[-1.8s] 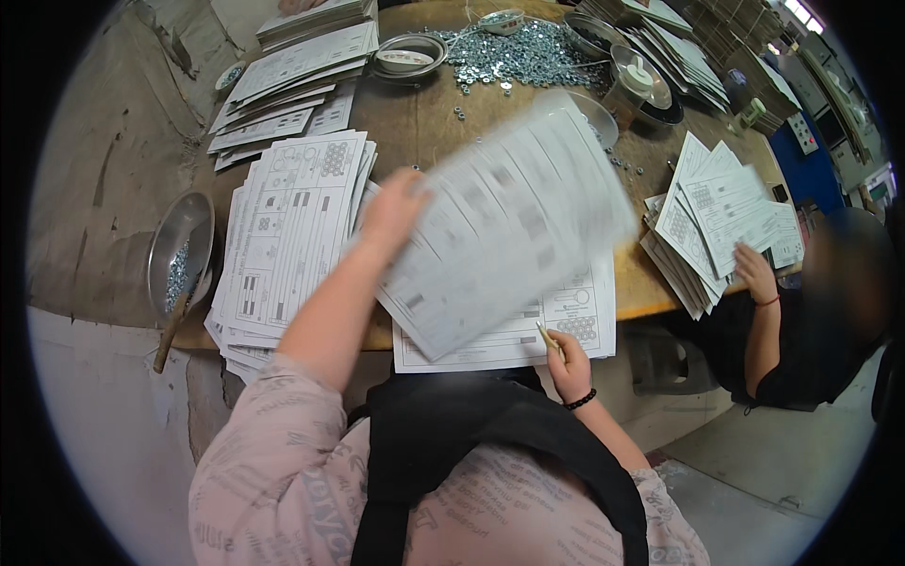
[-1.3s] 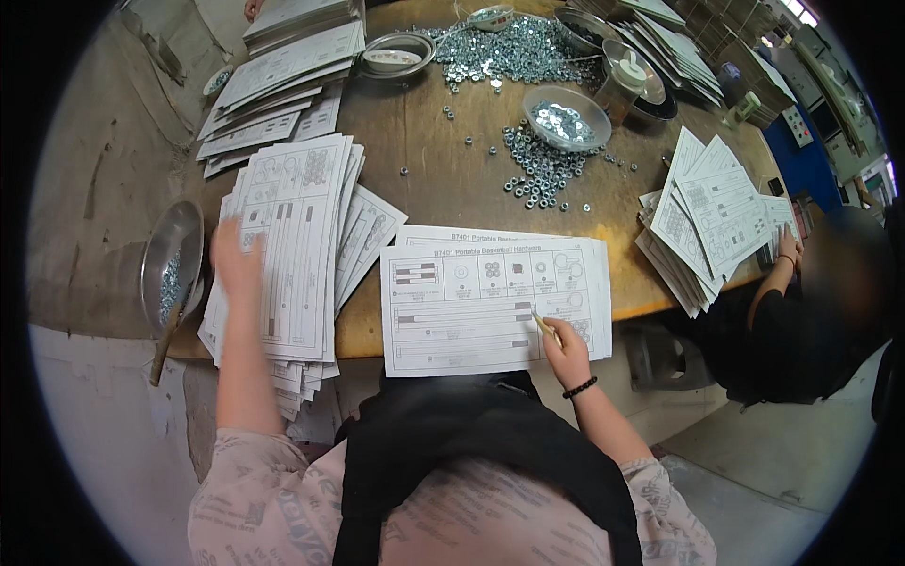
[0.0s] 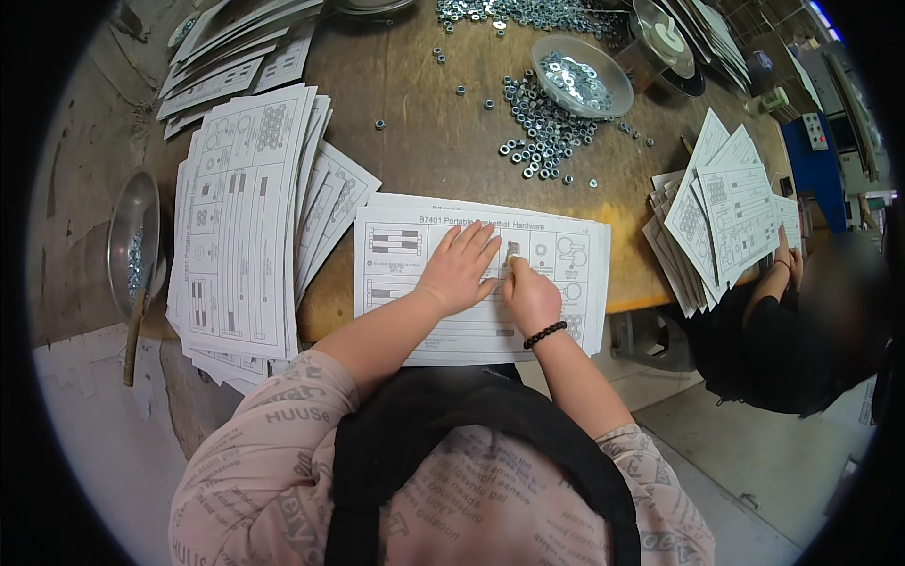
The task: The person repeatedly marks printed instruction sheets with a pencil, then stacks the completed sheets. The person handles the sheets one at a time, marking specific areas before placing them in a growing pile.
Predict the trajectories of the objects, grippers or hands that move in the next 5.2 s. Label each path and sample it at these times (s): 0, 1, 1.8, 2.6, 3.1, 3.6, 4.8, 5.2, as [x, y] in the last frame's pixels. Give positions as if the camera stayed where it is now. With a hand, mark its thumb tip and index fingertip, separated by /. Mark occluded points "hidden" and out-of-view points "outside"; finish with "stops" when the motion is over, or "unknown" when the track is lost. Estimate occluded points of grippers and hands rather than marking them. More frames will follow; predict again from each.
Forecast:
yellowish pencil-like tool: [512, 263] [521, 284] [531, 322] [512, 316] [536, 260] [527, 248] [532, 249] [534, 270]
printed instruction sheet: [474, 293] [474, 293] [495, 268] [216, 226] stops
left hand: [492, 278]/[497, 238] [476, 253]/[480, 222] [444, 215]/[438, 203] [162, 237]/[142, 220] [480, 291]/[492, 253] [504, 278]/[510, 237] [501, 279]/[508, 237] [490, 253]/[496, 218]
right hand: [508, 274]/[513, 267] [523, 293]/[523, 285] [534, 335]/[531, 318] [514, 324]/[515, 309] [539, 270]/[537, 260] [530, 251]/[531, 249] [534, 262]/[538, 261] [532, 283]/[537, 272]

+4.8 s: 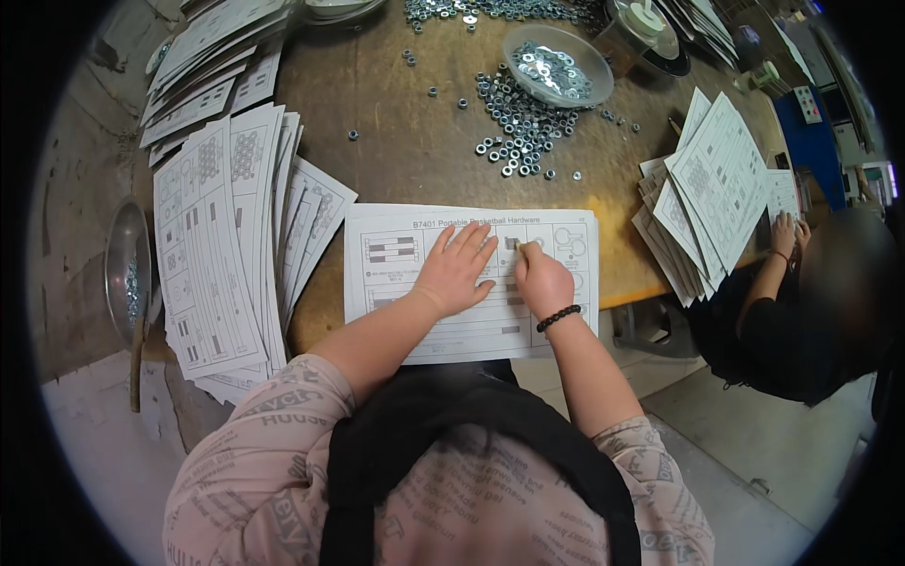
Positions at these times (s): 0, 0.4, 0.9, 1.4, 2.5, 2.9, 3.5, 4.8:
yellowish pencil-like tool: [519, 250] [522, 272] [515, 342] [512, 337] [504, 259] [521, 258] [514, 264] [513, 337]
printed instruction sheet: [472, 286] [472, 286] [479, 266] [216, 243] stops
printed instruction sheet: hidden hidden hidden [472, 284] [472, 284] [472, 284] [472, 284] [478, 265]
left hand: [489, 283]/[493, 240] [475, 258]/[479, 222] [406, 201]/[393, 181] [161, 272]/[146, 264] [490, 286]/[495, 249] [491, 286]/[501, 248] [490, 285]/[500, 249] [416, 204]/[410, 194]
right hand: [521, 263]/[526, 262] [520, 286]/[525, 273] [513, 353]/[517, 333] [506, 346]/[511, 327] [504, 270]/[509, 266] [518, 268]/[521, 262] [514, 276]/[519, 270] [514, 349]/[514, 330]

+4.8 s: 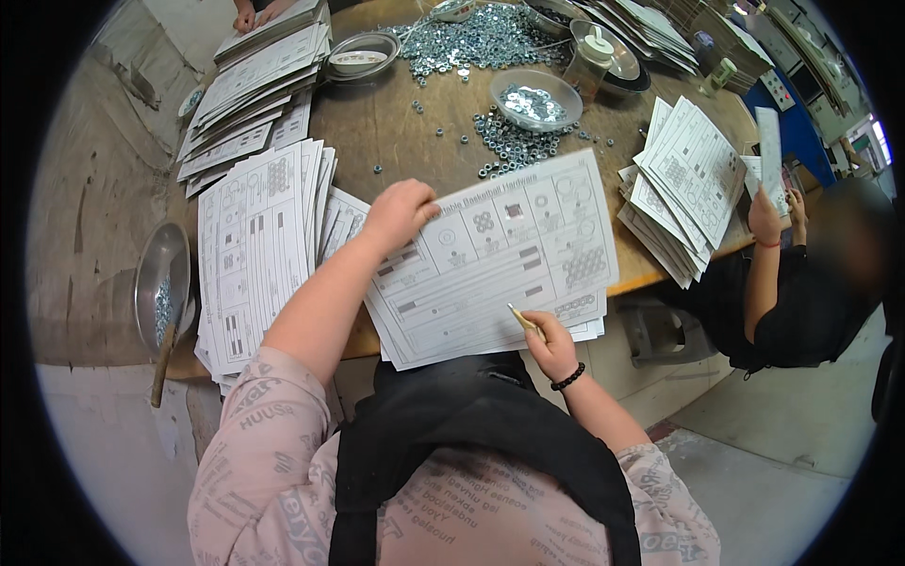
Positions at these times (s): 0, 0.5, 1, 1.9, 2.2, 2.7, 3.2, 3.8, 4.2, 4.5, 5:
yellowish pencil-like tool: [525, 321] [506, 323] [518, 346] [527, 255] [525, 263] [535, 257] [532, 264] [516, 326] [520, 329] [523, 315] [524, 267]
printed instruction sheet: [488, 262] [278, 165] [245, 240] [245, 240] [245, 240] [245, 240] [245, 240] [245, 240] [245, 240] hidden hidden
printed instruction sheet: hidden [458, 265] [487, 287] [491, 283] [491, 283] [491, 283] [491, 283] [495, 295] [488, 281] [250, 182] [249, 248]
left hand: [434, 208]/[428, 202] [189, 198]/[189, 197] [427, 299]/[423, 260] [511, 284]/[511, 246] [510, 283]/[511, 246] [511, 286]/[512, 246] [510, 283]/[512, 245] [444, 246]/[439, 238] [420, 228]/[410, 214] [188, 233]/[184, 232] [440, 266]/[435, 235]
right hand: [527, 332]/[525, 315] [507, 330]/[504, 316] [520, 352]/[516, 343] [527, 260]/[530, 259] [523, 266]/[528, 268] [538, 262]/[541, 261] [532, 273]/[536, 270] [516, 332]/[517, 321] [522, 337]/[520, 323] [524, 326]/[523, 311] [523, 274]/[524, 264]

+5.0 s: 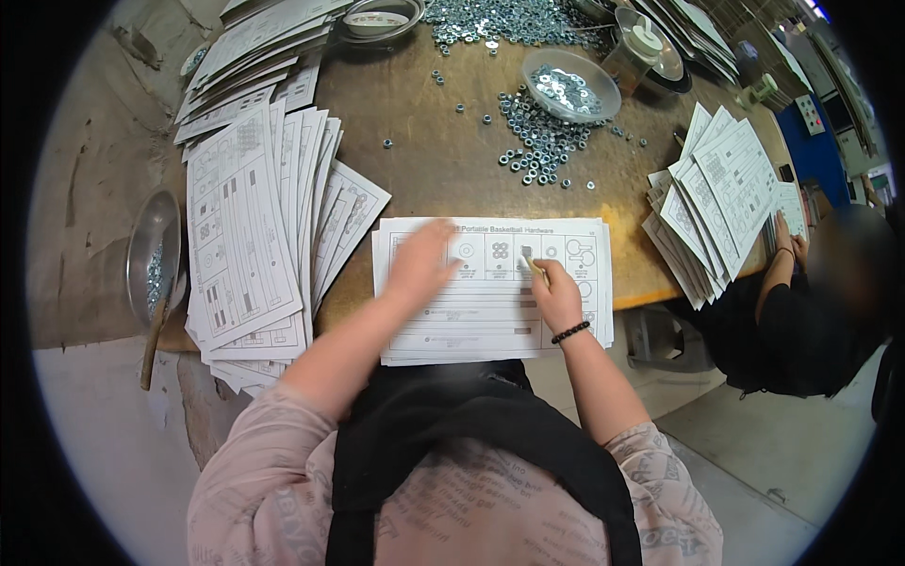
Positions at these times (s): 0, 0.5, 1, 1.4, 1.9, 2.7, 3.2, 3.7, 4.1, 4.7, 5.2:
yellowish pencil-like tool: [536, 269] [523, 260] [532, 266] [533, 259] [536, 282] [512, 338] [537, 326] [540, 279] [542, 268] [521, 254] [533, 252]
printed instruction sheet: [492, 293] [492, 293] [492, 293] [492, 293] [492, 293] [492, 291] [259, 154] [244, 225] stops
left hand: [446, 262]/[443, 226] [508, 288]/[509, 247] [508, 287]/[513, 249] [507, 286]/[517, 250] [496, 260]/[502, 230] [459, 238]/[452, 220] [188, 201]/[183, 195] [466, 267]/[456, 224] [496, 291]/[502, 254] [503, 279]/[509, 242] [504, 279]/[516, 245]
right hand: [535, 276]/[537, 265] [524, 267]/[529, 265] [533, 272]/[537, 268] [532, 270]/[537, 266] [532, 295]/[535, 287] [512, 345]/[511, 329] [535, 335]/[537, 317] [541, 288]/[541, 274] [542, 271]/[543, 265] [520, 262]/[526, 261] [535, 260]/[537, 256]

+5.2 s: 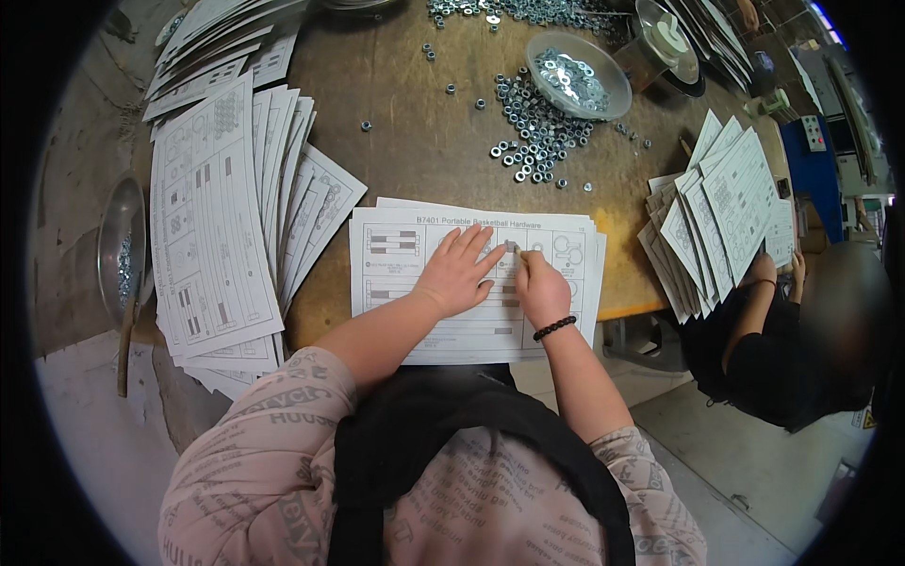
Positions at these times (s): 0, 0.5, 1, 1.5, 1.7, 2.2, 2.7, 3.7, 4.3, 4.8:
yellowish pencil-like tool: [520, 255] [515, 260] [489, 344] [491, 348] [487, 350] [483, 351] [496, 352] [518, 248] [508, 256] [522, 250]
printed instruction sheet: [472, 286] [472, 286] [477, 294] [479, 287] [472, 282] [465, 275] [443, 132] [205, 215] stops
left hand: [487, 282]/[502, 247] [486, 279]/[502, 246] [429, 240]/[426, 215] [426, 244]/[421, 228] [420, 239]/[416, 225] [415, 221]/[409, 215] [287, 120]/[285, 102] [492, 284]/[496, 244] [491, 284]/[496, 243] unknown
right hand: [521, 265]/[524, 259] [515, 272]/[521, 272] [488, 350]/[490, 336] [491, 354]/[490, 341] [488, 357]/[486, 344] [486, 361]/[482, 348] [499, 358]/[496, 346] [520, 255]/[522, 250] [505, 268]/[512, 267] [522, 258]/[527, 259]

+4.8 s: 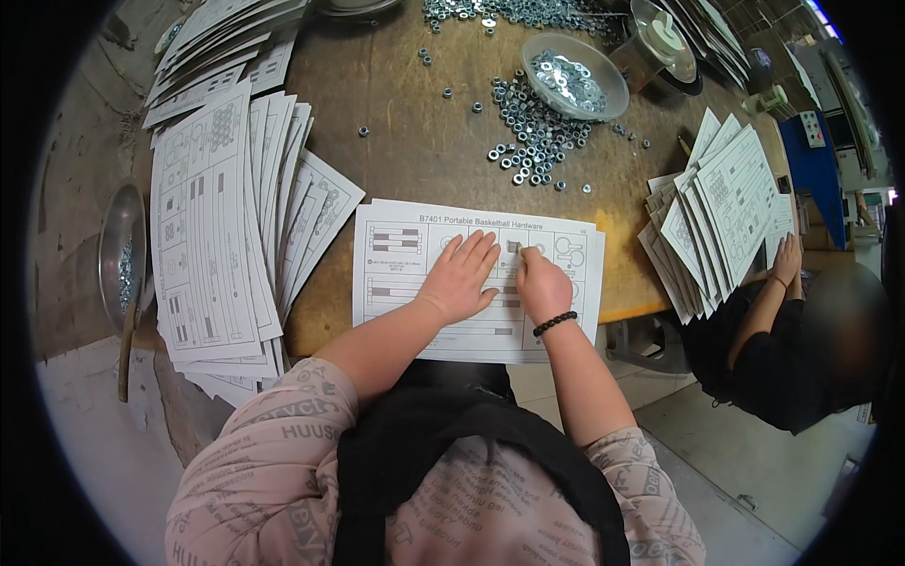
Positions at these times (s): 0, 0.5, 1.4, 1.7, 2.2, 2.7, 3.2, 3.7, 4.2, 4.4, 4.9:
yellowish pencil-like tool: [522, 253] [524, 267] [499, 354] [485, 372] [502, 367] [524, 306] [526, 293] [507, 273] [507, 283] [522, 280] [517, 282]
printed instruction sheet: [472, 283] [472, 283] [482, 262] [462, 196] [303, 94] [191, 221] stops
printed instruction sheet: hidden hidden hidden [490, 353] [480, 311] stops
right hand: [522, 261]/[527, 262] [522, 277]/[525, 271] [501, 364]/[498, 351] [486, 382]/[482, 364] [499, 374]/[499, 359] [522, 316]/[524, 302] [527, 302]/[529, 290] [508, 282]/[511, 277] [507, 294]/[512, 289] [523, 288]/[524, 283] [513, 293]/[520, 297]

